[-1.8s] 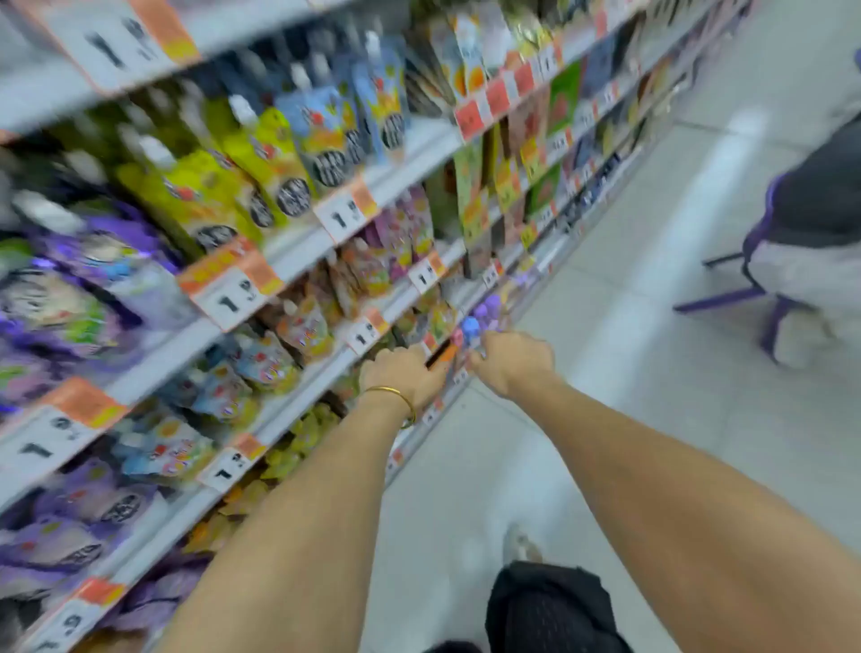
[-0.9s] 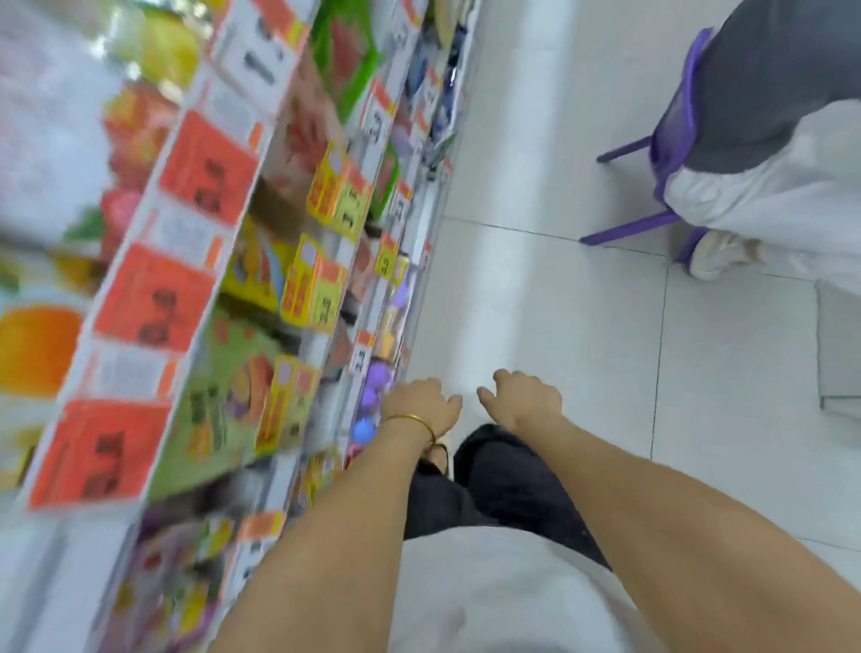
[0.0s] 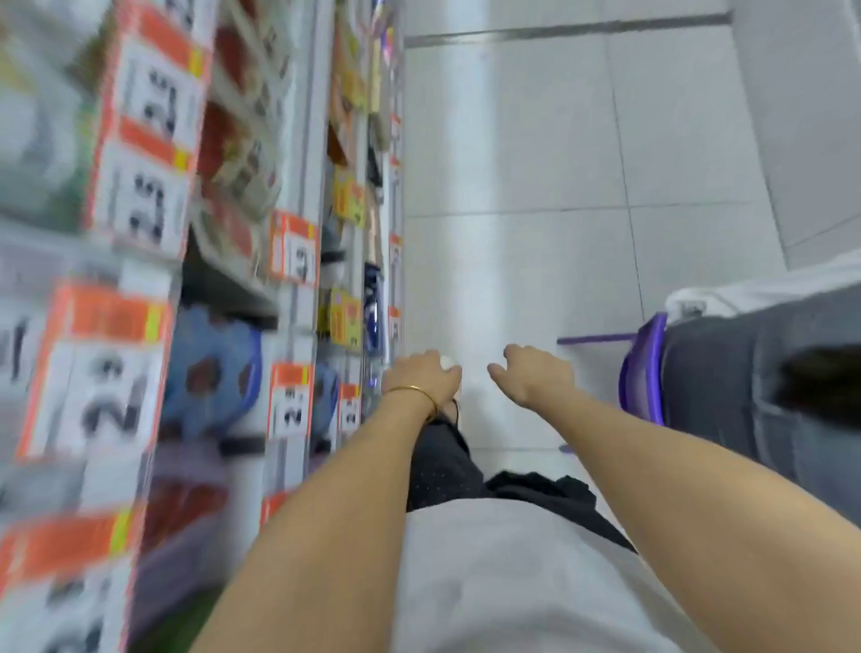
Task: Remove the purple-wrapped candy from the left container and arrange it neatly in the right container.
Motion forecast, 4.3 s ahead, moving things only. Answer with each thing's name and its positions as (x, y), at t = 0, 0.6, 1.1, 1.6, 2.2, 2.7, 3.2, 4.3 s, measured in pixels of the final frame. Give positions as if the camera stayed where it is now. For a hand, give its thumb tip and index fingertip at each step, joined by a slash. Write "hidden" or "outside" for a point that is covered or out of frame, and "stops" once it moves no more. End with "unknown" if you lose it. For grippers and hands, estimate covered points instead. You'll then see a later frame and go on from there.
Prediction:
left hand: (455, 367)/(436, 364) (538, 14)/(521, 32) outside outside outside outside outside outside
right hand: (496, 362)/(509, 361) (577, 15)/(582, 37) outside outside outside outside outside outside

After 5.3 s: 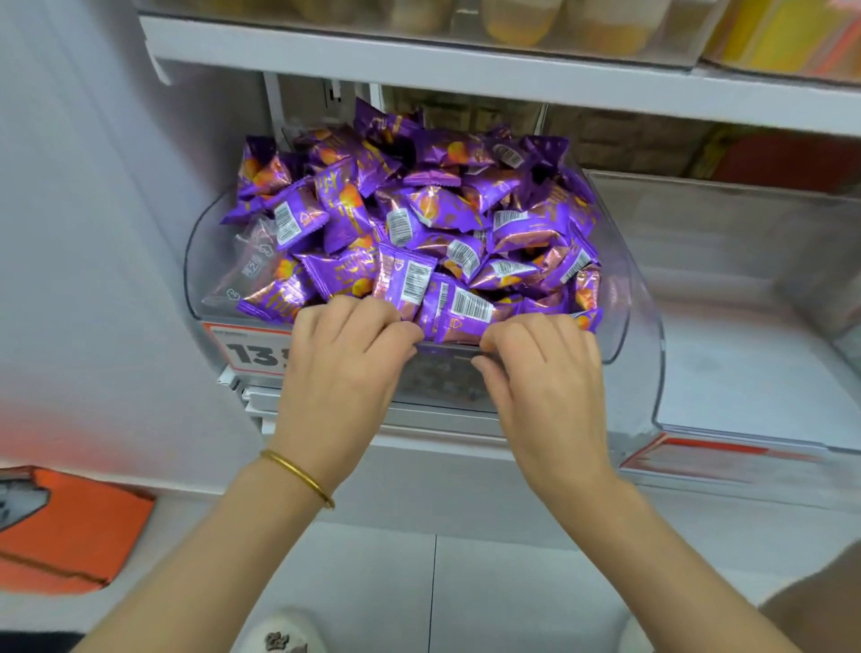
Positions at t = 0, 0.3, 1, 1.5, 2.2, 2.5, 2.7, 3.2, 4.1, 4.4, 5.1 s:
clear plastic bin full of purple candies: (410, 263) (414, 261) (401, 299) (402, 308) stops
bunch of purple-wrapped candies: hidden hidden hidden (558, 283) (575, 257) (630, 151) (658, 179) (699, 187) (781, 190) (830, 191) (670, 269)
left hand: (404, 335)/(406, 331) (404, 330)/(407, 334) (397, 389)/(393, 393) (419, 399)/(410, 397) (513, 223)/(503, 191) (543, 135)/(573, 111) (583, 144)/(605, 117) (731, 233)/(688, 158) (654, 229)/(658, 208) (660, 254)/(696, 197) (598, 225)/(620, 200)
right hand: (483, 352)/(493, 349) (481, 355)/(502, 351) (480, 423)/(545, 442) (538, 421)/(551, 414) (585, 265)/(565, 223) (688, 168)/(668, 167) (709, 175)/(686, 188) (683, 220)/(657, 155) (833, 188)/(728, 197) outside/(757, 189) (660, 276)/(657, 257)

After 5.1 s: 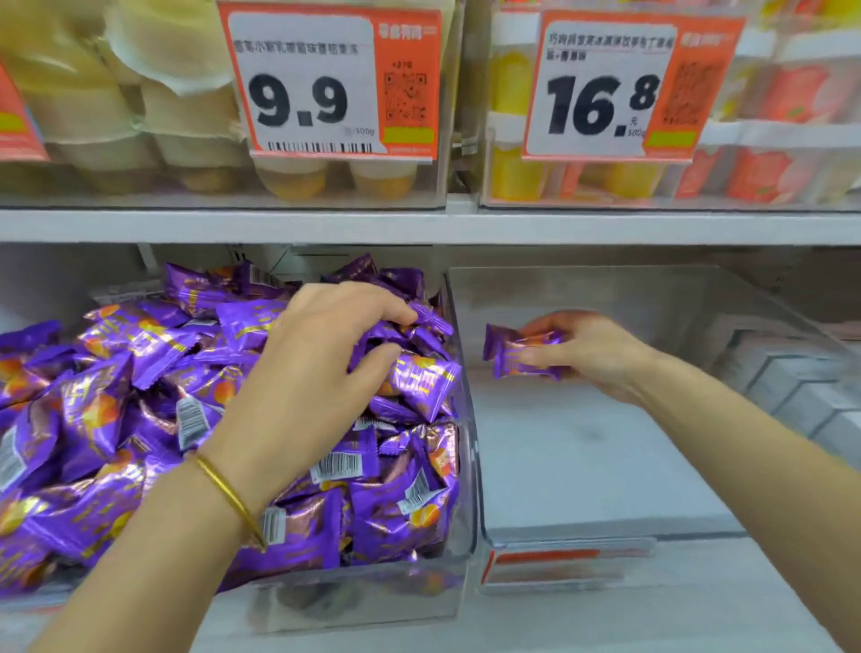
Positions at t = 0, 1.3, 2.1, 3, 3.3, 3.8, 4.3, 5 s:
bunch of purple-wrapped candies: (525, 353) (490, 367) (490, 362) (485, 366) stops
bunch of purple-wrapped candies: hidden hidden hidden (422, 318) (473, 319) (481, 342) (542, 312) (497, 407)
left hand: (396, 345)/(420, 316) (384, 336)/(413, 319) (412, 371)/(396, 342) (372, 321)/(336, 267) (347, 328)/(359, 243) (428, 361)/(454, 286) (501, 362)/(436, 240) (395, 334)/(402, 259)
right hand: (517, 360)/(516, 340) (479, 386)/(494, 355) (473, 389)/(503, 351) (418, 324)/(441, 312) (490, 327)/(472, 293) (492, 398)/(486, 321) (544, 349)/(541, 298) (492, 422)/(509, 383)

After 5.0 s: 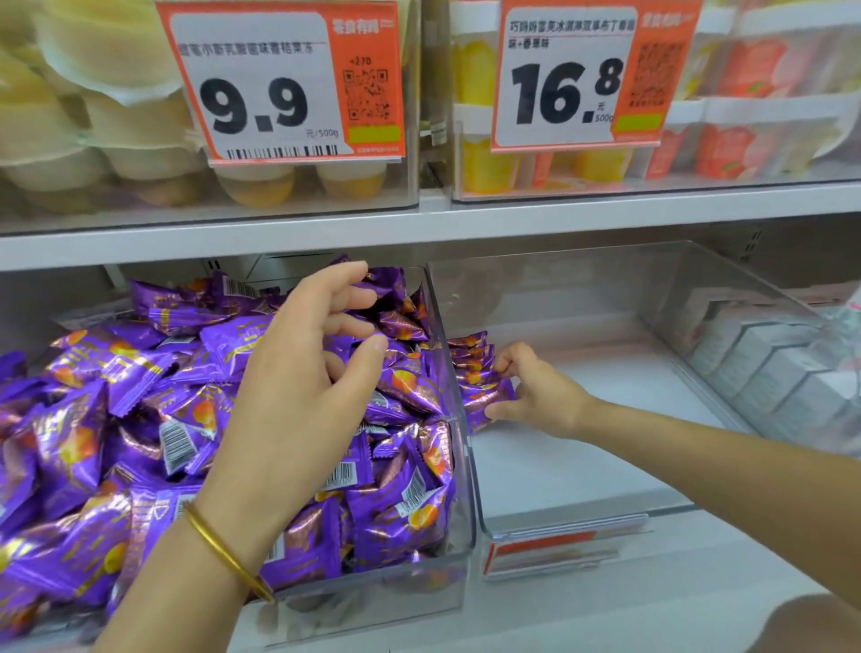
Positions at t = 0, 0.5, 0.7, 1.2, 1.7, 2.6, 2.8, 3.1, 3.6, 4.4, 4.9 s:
bunch of purple-wrapped candies: hidden hidden hidden (405, 386) (390, 381) (427, 294) (382, 306) (373, 308) (421, 335) (440, 340) (520, 334)
left hand: (378, 338)/(379, 262) (376, 329)/(369, 261) (366, 333)/(363, 259) (281, 333)/(293, 297) (267, 361)/(275, 299) (320, 336)/(320, 266) (380, 360)/(376, 264) (372, 317)/(344, 288) (385, 327)/(383, 296) (443, 384)/(410, 261) (471, 378)/(443, 282)
right hand: (483, 412)/(497, 372) (475, 415)/(504, 365) (473, 420)/(502, 371) (447, 330)/(460, 311) (370, 379)/(383, 343) (436, 295)/(444, 249) (416, 317)/(416, 275) (392, 382)/(404, 294) (410, 379)/(430, 320) (460, 405)/(456, 298) (519, 385)/(516, 330)

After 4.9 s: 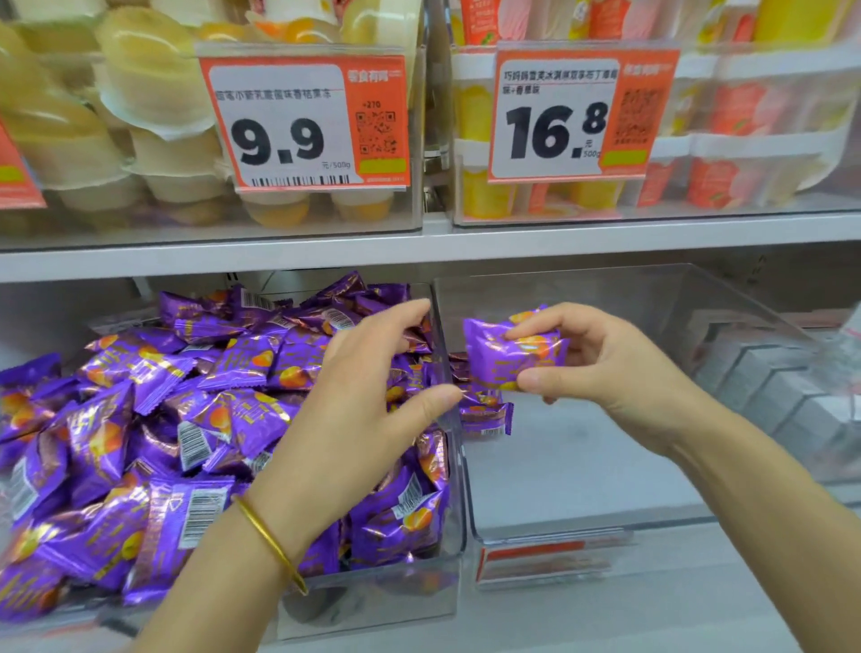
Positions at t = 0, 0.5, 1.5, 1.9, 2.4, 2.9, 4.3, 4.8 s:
bunch of purple-wrapped candies: (514, 350) (493, 455) (493, 448) (493, 448) (495, 455) stops
bunch of purple-wrapped candies: hidden hidden hidden hidden hidden (424, 375) (459, 384) (501, 335)
left hand: (466, 390)/(442, 299) (391, 342)/(396, 291) (378, 346)/(392, 303) (383, 352)/(402, 319) (423, 577)/(401, 468) (413, 499)/(412, 444) (430, 376)/(449, 352) (392, 368)/(408, 326)
right hand: (512, 398)/(511, 346) (506, 482)/(503, 428) (489, 481)/(502, 415) (485, 474)/(504, 415) (433, 421)/(408, 402) (443, 335)/(436, 344) (463, 408)/(468, 366) (531, 355)/(531, 326)

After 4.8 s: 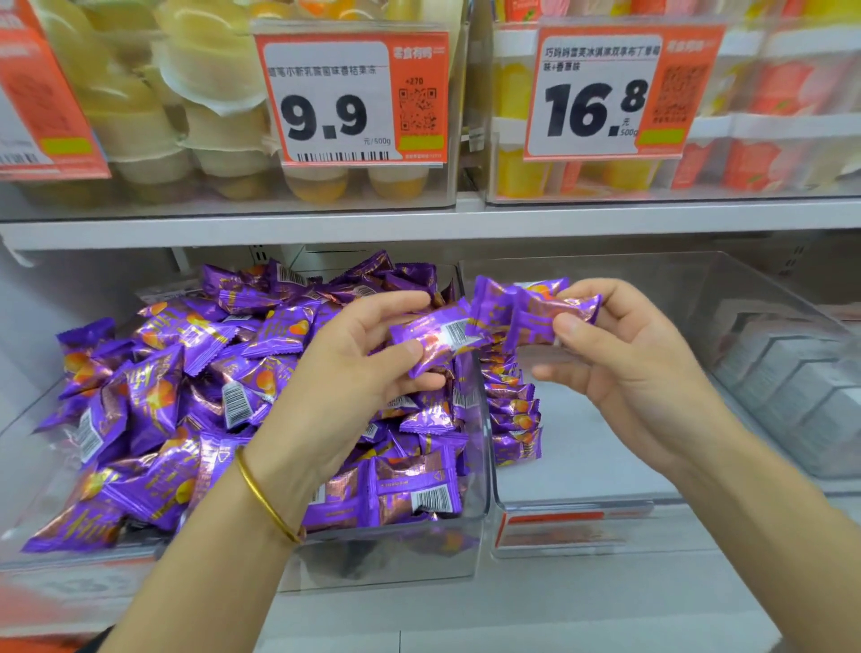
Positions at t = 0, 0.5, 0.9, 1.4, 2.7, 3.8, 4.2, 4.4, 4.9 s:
bunch of purple-wrapped candies: (531, 310) (537, 309) (508, 330) (475, 342) (515, 351) (547, 473) (533, 471) (526, 467) (520, 464)
left hand: (423, 340)/(439, 301) (450, 349)/(459, 313) (429, 320)/(415, 324) (445, 324)/(451, 296) (499, 367)/(505, 270) (462, 379)/(473, 337) (453, 383)/(469, 335) (446, 383)/(465, 339) (432, 436)/(433, 415)
right hand: (560, 328)/(560, 302) (564, 347)/(579, 303) (528, 386)/(570, 321) (510, 342)/(530, 330) (536, 383)/(499, 307) (553, 508)/(547, 453) (545, 507)/(555, 455) (538, 502)/(557, 463) (534, 500)/(560, 470)

